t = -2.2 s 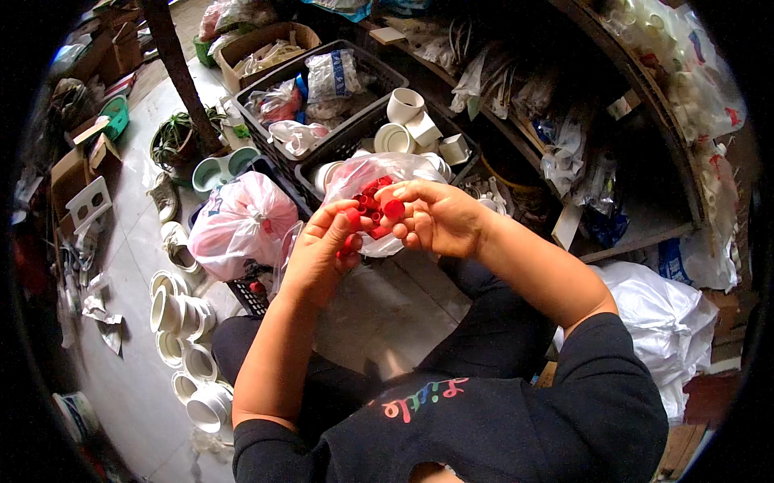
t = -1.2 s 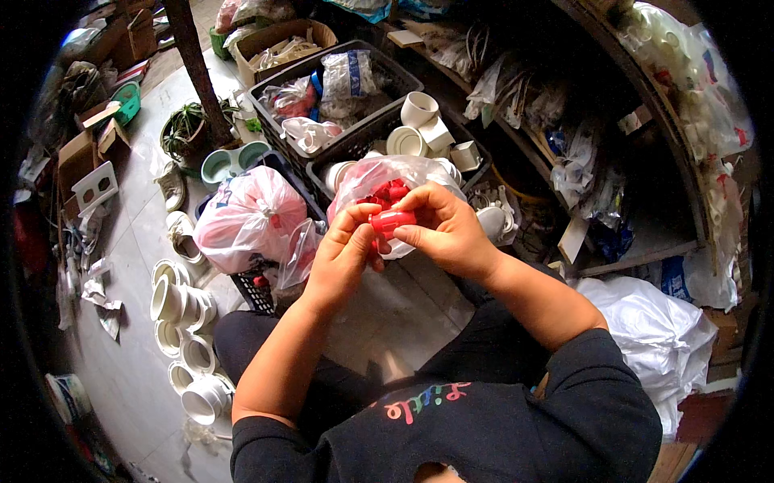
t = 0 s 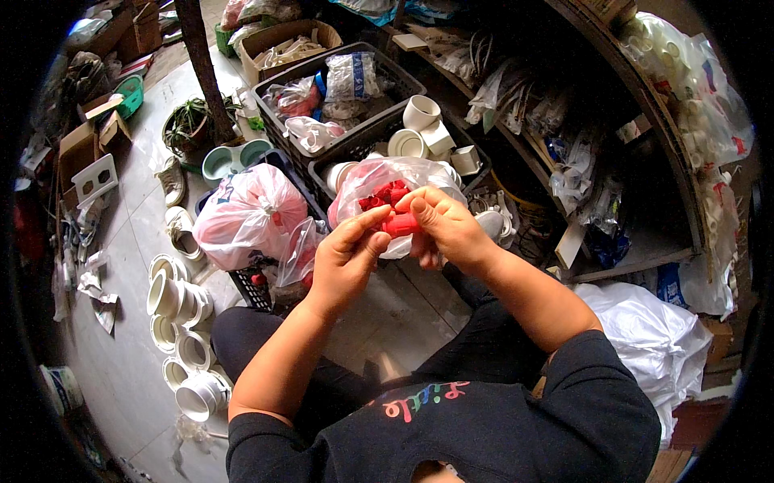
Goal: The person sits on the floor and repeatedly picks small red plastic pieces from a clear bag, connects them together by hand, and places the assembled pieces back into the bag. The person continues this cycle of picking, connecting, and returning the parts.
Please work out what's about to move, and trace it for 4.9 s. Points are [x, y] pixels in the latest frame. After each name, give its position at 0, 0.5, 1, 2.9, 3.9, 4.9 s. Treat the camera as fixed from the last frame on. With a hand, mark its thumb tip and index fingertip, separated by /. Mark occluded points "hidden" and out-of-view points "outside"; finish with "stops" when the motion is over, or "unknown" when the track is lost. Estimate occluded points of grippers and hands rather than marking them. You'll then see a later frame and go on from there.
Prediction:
right hand: [409, 226]/[403, 211] [402, 236]/[401, 214] [412, 204]/[400, 215] [407, 226]/[403, 199] [407, 223]/[403, 208] [394, 241]/[399, 213]

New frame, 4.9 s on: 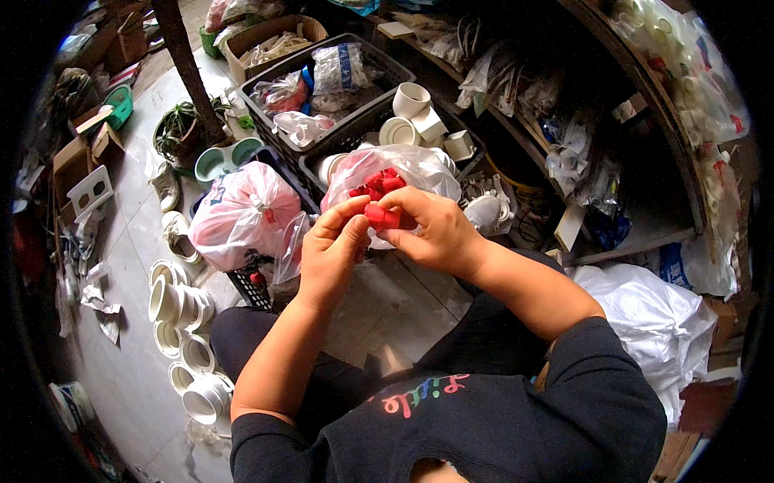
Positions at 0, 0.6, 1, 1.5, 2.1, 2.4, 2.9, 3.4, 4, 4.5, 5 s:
large translucent bag of red fittings: [386, 180] [386, 180] [386, 180] [394, 186] [393, 193] [392, 188] [388, 194] [380, 201] [383, 201] [383, 191] [383, 191]
red plastic pipe coupling: hidden hidden hidden hidden hidden hidden hidden hidden [386, 209] [403, 225] [391, 224]
left hand: [363, 218]/[368, 200] [368, 224]/[371, 205] [339, 201]/[342, 194] [351, 230]/[349, 204] [356, 251]/[360, 250] [355, 247]/[357, 246] [353, 247]/[359, 242] [360, 248]/[361, 248] [345, 225]/[352, 205] [364, 221]/[366, 203] [361, 216]/[369, 190]
right hand: [384, 232]/[387, 203] [385, 223]/[391, 235] [392, 200]/[405, 199] [395, 210]/[386, 208] [378, 226]/[377, 228] [374, 181]/[364, 174] [375, 222]/[375, 221] [377, 227]/[379, 226] [391, 225]/[383, 212] [402, 244]/[401, 217] [391, 242]/[392, 212]

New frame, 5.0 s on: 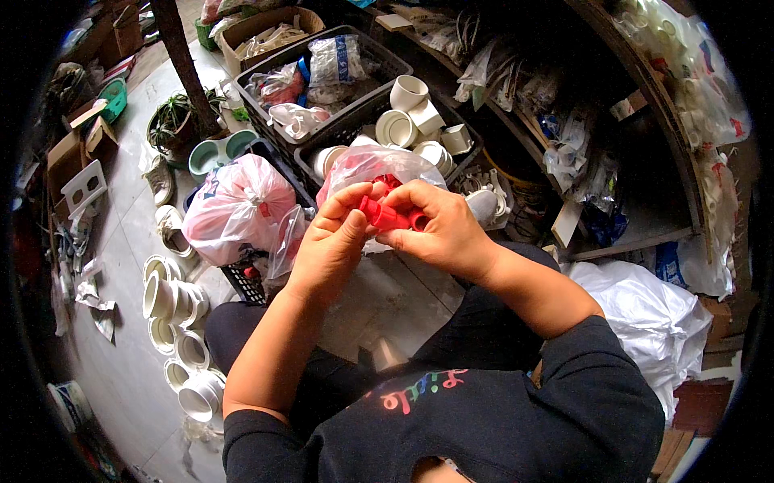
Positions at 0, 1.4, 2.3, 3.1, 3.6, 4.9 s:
red plastic pipe coupling: [418, 221] hidden hidden hidden hidden [430, 203]
left hand: [358, 211]/[367, 184] [374, 223]/[373, 199] [365, 222]/[370, 208] [362, 215]/[379, 217] [362, 215]/[375, 216] [367, 210]/[382, 203]
right hand: [390, 237]/[391, 207] [398, 234]/[394, 201] [394, 224]/[391, 207] [390, 232]/[387, 200] [398, 229]/[389, 204] [395, 223]/[391, 200]

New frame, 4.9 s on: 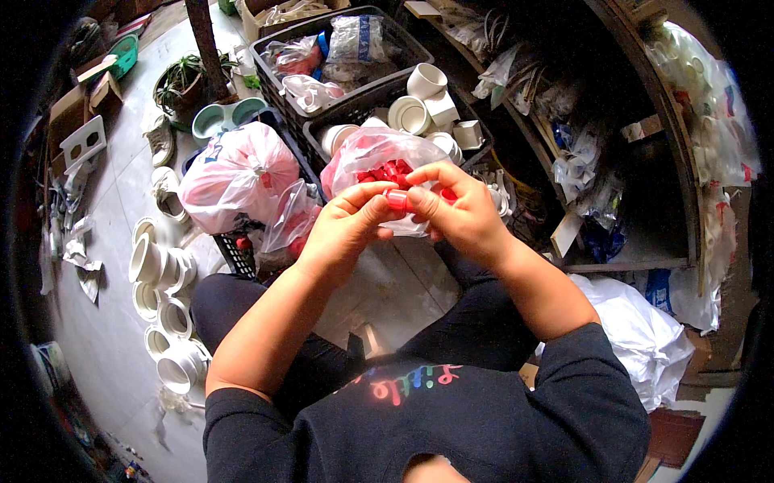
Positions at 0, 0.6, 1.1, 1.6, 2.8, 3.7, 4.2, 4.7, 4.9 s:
small clear bag of red parts: [290, 223] [290, 223] [290, 223] [290, 223] [300, 230] [296, 239] [298, 225] stops
red plastic pipe coupling: [449, 194] [444, 215] [446, 202] [443, 216] [469, 164] [491, 170] [462, 180] [422, 214] [410, 207]
red plastic threaded plug: hidden hidden hidden hidden hidden hidden [310, 193] [387, 212] [385, 207]
left hand: [382, 192]/[396, 188] [381, 192]/[393, 186] [382, 194]/[395, 189] [384, 194]/[396, 191] [272, 218]/[274, 222] [306, 227]/[304, 227] [309, 189]/[311, 181] [369, 208]/[386, 189] [367, 202]/[385, 186]
right hand: [411, 209]/[408, 186] [410, 221]/[422, 199] [412, 217]/[423, 201] [407, 224]/[420, 190] [442, 157]/[438, 163] [463, 170]/[457, 169] [468, 169]/[446, 164] [421, 227]/[414, 198] [416, 224]/[412, 198]

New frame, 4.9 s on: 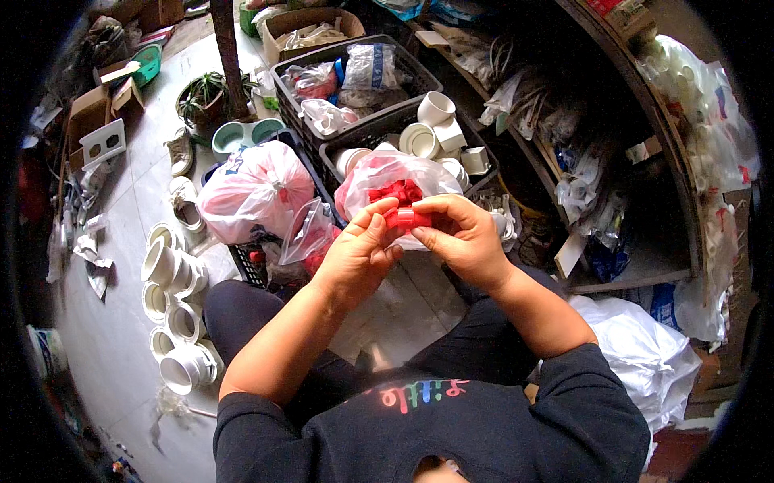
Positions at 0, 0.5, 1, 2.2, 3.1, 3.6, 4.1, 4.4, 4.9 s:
left hand: [375, 213]/[393, 201] [383, 217]/[389, 210] [397, 231]/[396, 210] [396, 232]/[398, 212] [395, 229]/[400, 217] [394, 229]/[398, 215] stops

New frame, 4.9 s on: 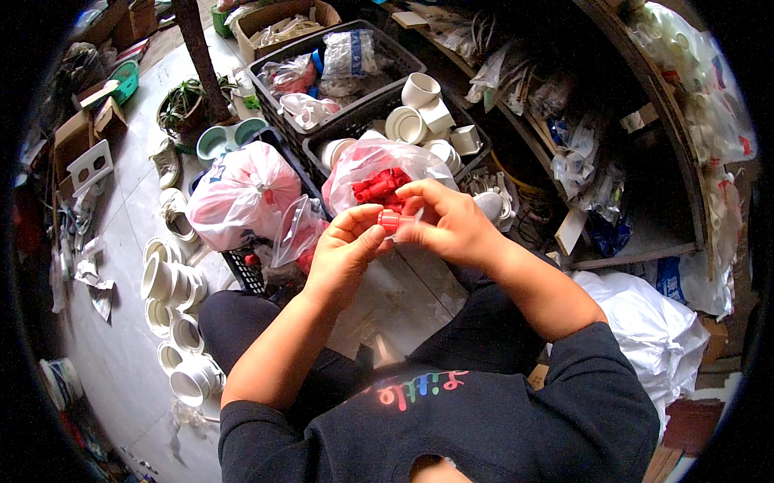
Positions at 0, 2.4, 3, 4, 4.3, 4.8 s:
large translucent bag of red fittings: [383, 182] [383, 182] [388, 198] stops
small clear bag of red parts: [300, 238] [307, 242] [305, 250] [300, 259] [307, 253] [303, 252]
left hand: [378, 226]/[380, 209] [284, 235]/[284, 233] [307, 258]/[306, 255] [297, 267]/[296, 264] [309, 275]/[307, 269] [301, 266]/[301, 262]
right hand: [400, 230]/[399, 195] [393, 189]/[382, 183] [390, 202]/[376, 202] [393, 207]/[386, 204] [395, 226]/[391, 225] [379, 188]/[385, 179]

